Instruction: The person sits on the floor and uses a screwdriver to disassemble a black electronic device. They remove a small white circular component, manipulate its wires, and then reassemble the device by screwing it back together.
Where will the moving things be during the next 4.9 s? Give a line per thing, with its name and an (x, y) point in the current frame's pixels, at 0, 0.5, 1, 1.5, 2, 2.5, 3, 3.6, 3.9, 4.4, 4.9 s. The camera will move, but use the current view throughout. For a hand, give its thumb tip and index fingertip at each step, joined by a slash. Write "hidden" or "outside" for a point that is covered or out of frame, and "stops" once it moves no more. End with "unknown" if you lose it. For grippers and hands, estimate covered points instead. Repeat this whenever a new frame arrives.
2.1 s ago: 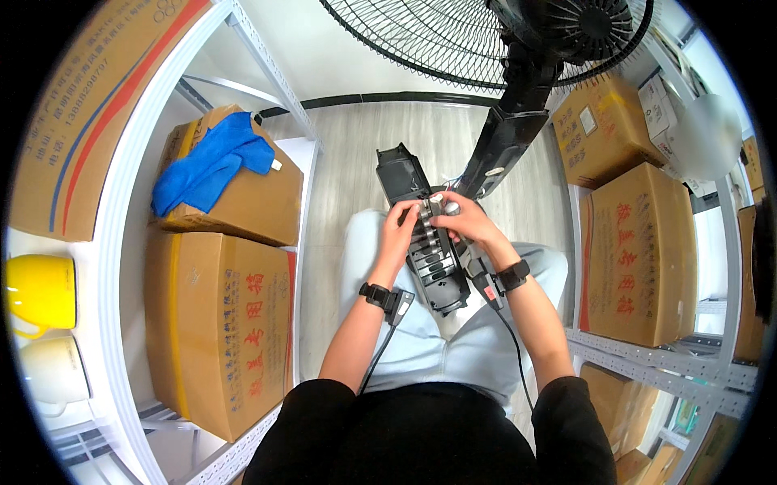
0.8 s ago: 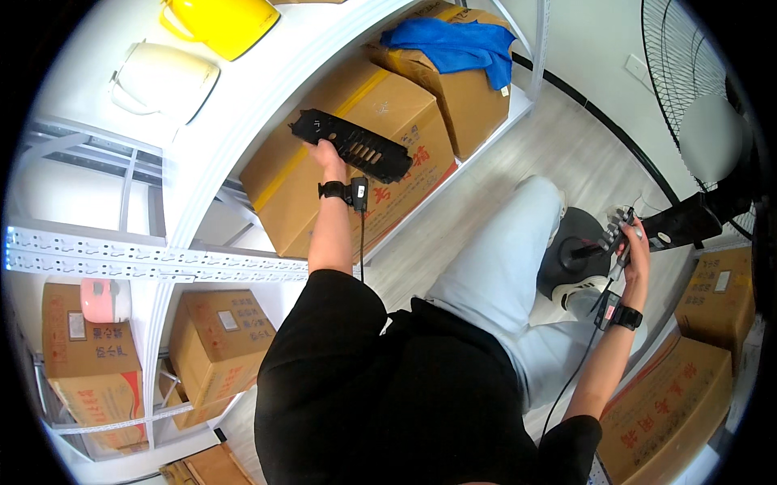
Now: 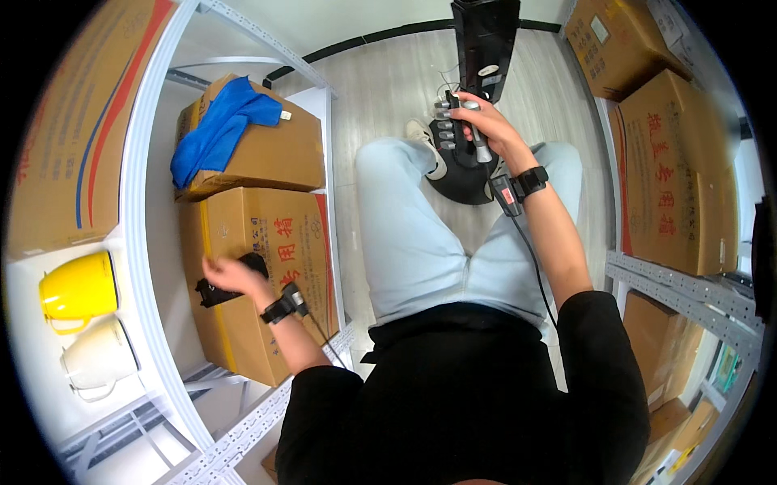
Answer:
gray-handled screwdriver: (477, 132) (479, 137) (480, 135) (485, 140) (490, 140) (492, 142) (490, 143) (490, 143) (489, 141) (481, 134) (483, 132)
gray push-button switch assembly: (446, 125) (448, 130) (445, 126) (445, 124) (465, 124) (464, 124) (462, 125) (460, 122) (459, 121) (453, 125) (454, 126)
left hand: (221, 254)/(209, 254) (430, 112)/(436, 103) (432, 110)/(436, 99) (438, 113)/(428, 104) (435, 117)/(427, 111) (437, 120)/(424, 100) (441, 124)/(432, 102) (442, 124)/(433, 102) (443, 125)/(433, 102) (446, 129)/(434, 103) (449, 129)/(436, 106)
right hand: (452, 114)/(449, 102) (457, 118)/(451, 102) (455, 119)/(457, 99) (465, 116)/(463, 105) (478, 109)/(474, 101) (480, 110)/(476, 102) (475, 112)/(471, 104) (471, 115)/(471, 103) (469, 117)/(470, 103) (456, 133)/(462, 99) (457, 133)/(464, 100)

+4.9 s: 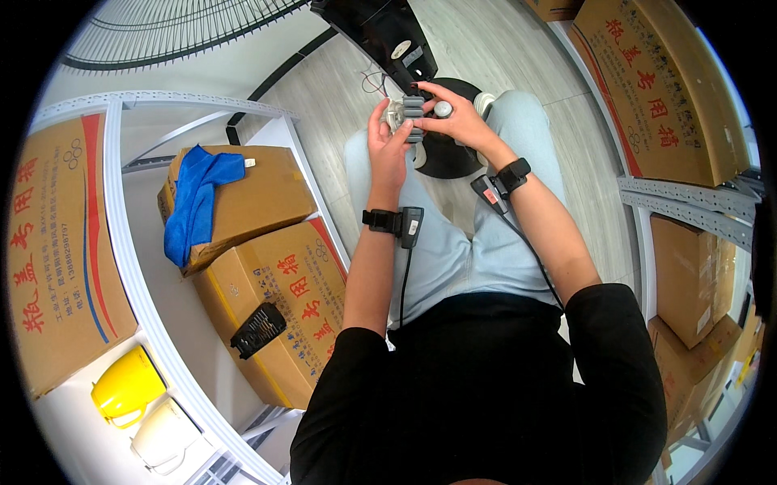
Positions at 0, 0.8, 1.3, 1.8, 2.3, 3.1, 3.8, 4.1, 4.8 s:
right hand: (418, 125)/(414, 86) (416, 137)/(408, 92) (414, 137)/(410, 100) (416, 135)/(413, 102) (416, 136)/(414, 102) (418, 134)/(417, 104) stops

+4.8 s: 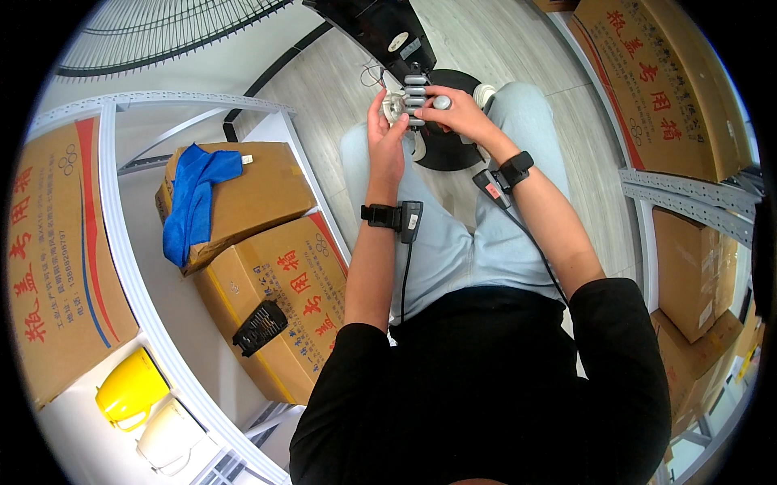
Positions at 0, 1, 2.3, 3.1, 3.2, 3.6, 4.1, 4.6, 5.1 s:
gray-handled screwdriver: (443, 105) (444, 104) (456, 113) (459, 120) (460, 119) (458, 120) (445, 112) stops
gray push-button switch assembly: (415, 98) (419, 95) (423, 97) (410, 100) (409, 101) (395, 110) (372, 123) (374, 123) (389, 124)
white round timer with red wires: (393, 107) (393, 108) (394, 109) (397, 107) (396, 107) (374, 114) (364, 113) (369, 112) (373, 113)
left hand: (405, 118)/(385, 92) (406, 115)/(386, 92) (414, 120)/(385, 93) (407, 117)/(383, 94) (404, 116)/(383, 94) (362, 114)/(366, 97) (351, 118)/(358, 97) (346, 118)/(360, 95) (351, 115)/(364, 95)
right hand: (416, 113)/(419, 97) (418, 117)/(420, 95) (423, 96)/(422, 91) (432, 88)/(426, 94) (433, 88)/(428, 94) (433, 91)/(425, 95) (413, 115)/(409, 103) (420, 112)/(418, 94) (419, 122)/(419, 101)

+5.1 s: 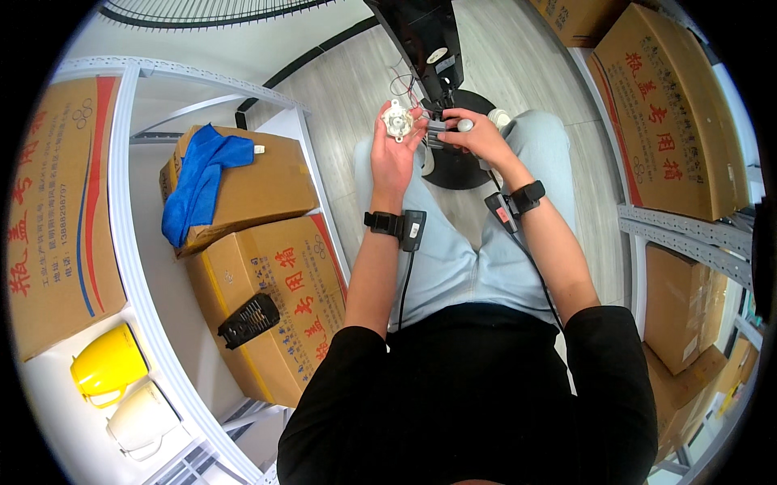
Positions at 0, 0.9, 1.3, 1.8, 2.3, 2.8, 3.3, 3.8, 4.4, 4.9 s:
gray-handled screwdriver: (466, 127) (465, 129) (468, 130) (475, 121) (497, 109) (477, 112) (476, 110) (470, 109) stops
gray push-button switch assembly: (436, 133) (445, 140) (451, 131) (425, 100) stops
right hand: (440, 137)/(441, 117) (446, 141)/(451, 123) (455, 142)/(457, 123) (453, 122)/(454, 117) (513, 86)/(510, 98) (514, 98)/(501, 100) (510, 98)/(498, 98) (498, 97)/(487, 97) (491, 100)/(492, 95) (494, 97)/(499, 106)

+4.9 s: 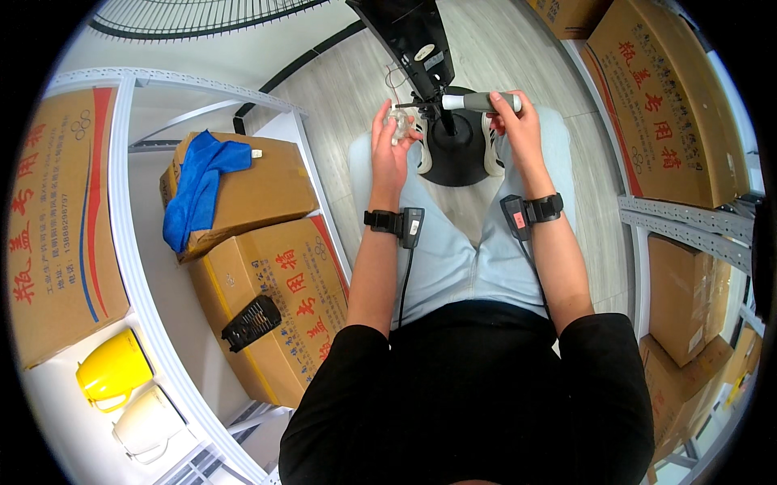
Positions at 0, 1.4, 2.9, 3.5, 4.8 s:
gray-handled screwdriver: (469, 102) (462, 111) (454, 118) (454, 117) (465, 103)
white round timer with red wires: (399, 125) (382, 119) stops
left hand: (388, 120)/(390, 102) (366, 120)/(379, 109) (370, 119)/(371, 103) (371, 119)/(372, 104) (367, 120)/(378, 104)
right hand: (490, 94)/(496, 103) (483, 108)/(484, 94) (470, 111)/(477, 109) (470, 109)/(475, 107) (487, 102)/(490, 90)

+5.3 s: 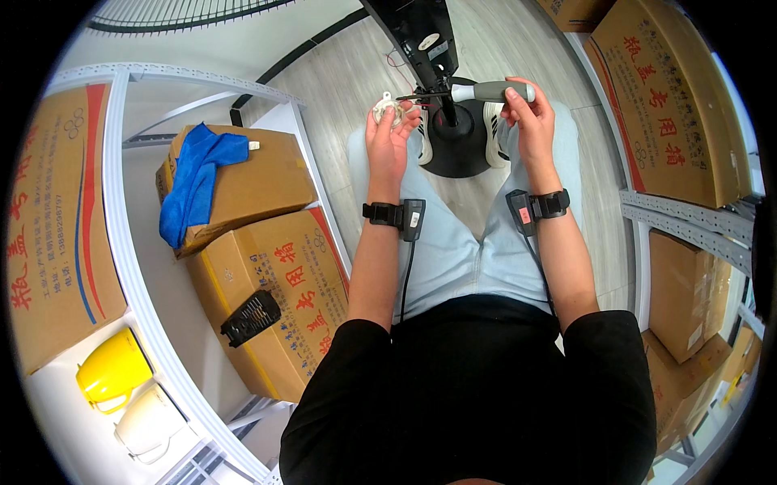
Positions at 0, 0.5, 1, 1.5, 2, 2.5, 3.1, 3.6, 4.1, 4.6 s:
gray-handled screwdriver: (478, 92) (484, 91) (485, 92) (487, 92) (491, 90) (492, 93) (452, 96) (442, 113) (433, 104) (427, 100)
white round timer with red wires: (387, 112) (388, 116) (389, 120) (393, 118) (393, 116) (390, 115) (409, 116) (415, 115) (434, 115) (435, 117)
left hand: (386, 108)/(391, 101) (372, 111)/(389, 103) (374, 113)/(394, 110) (374, 111)/(394, 106) (375, 112)/(387, 97) (365, 111)/(394, 97) (383, 109)/(414, 98) (392, 108)/(411, 95) (441, 126)/(402, 91) (448, 133)/(400, 88)
right hand: (507, 91)/(506, 81) (518, 88)/(511, 80) (520, 88)/(512, 81) (523, 88)/(514, 80) (528, 89)/(517, 81) (529, 89)/(518, 80) (474, 107)/(473, 90) (449, 112)/(455, 100) (441, 119)/(440, 125) (440, 119)/(431, 126)

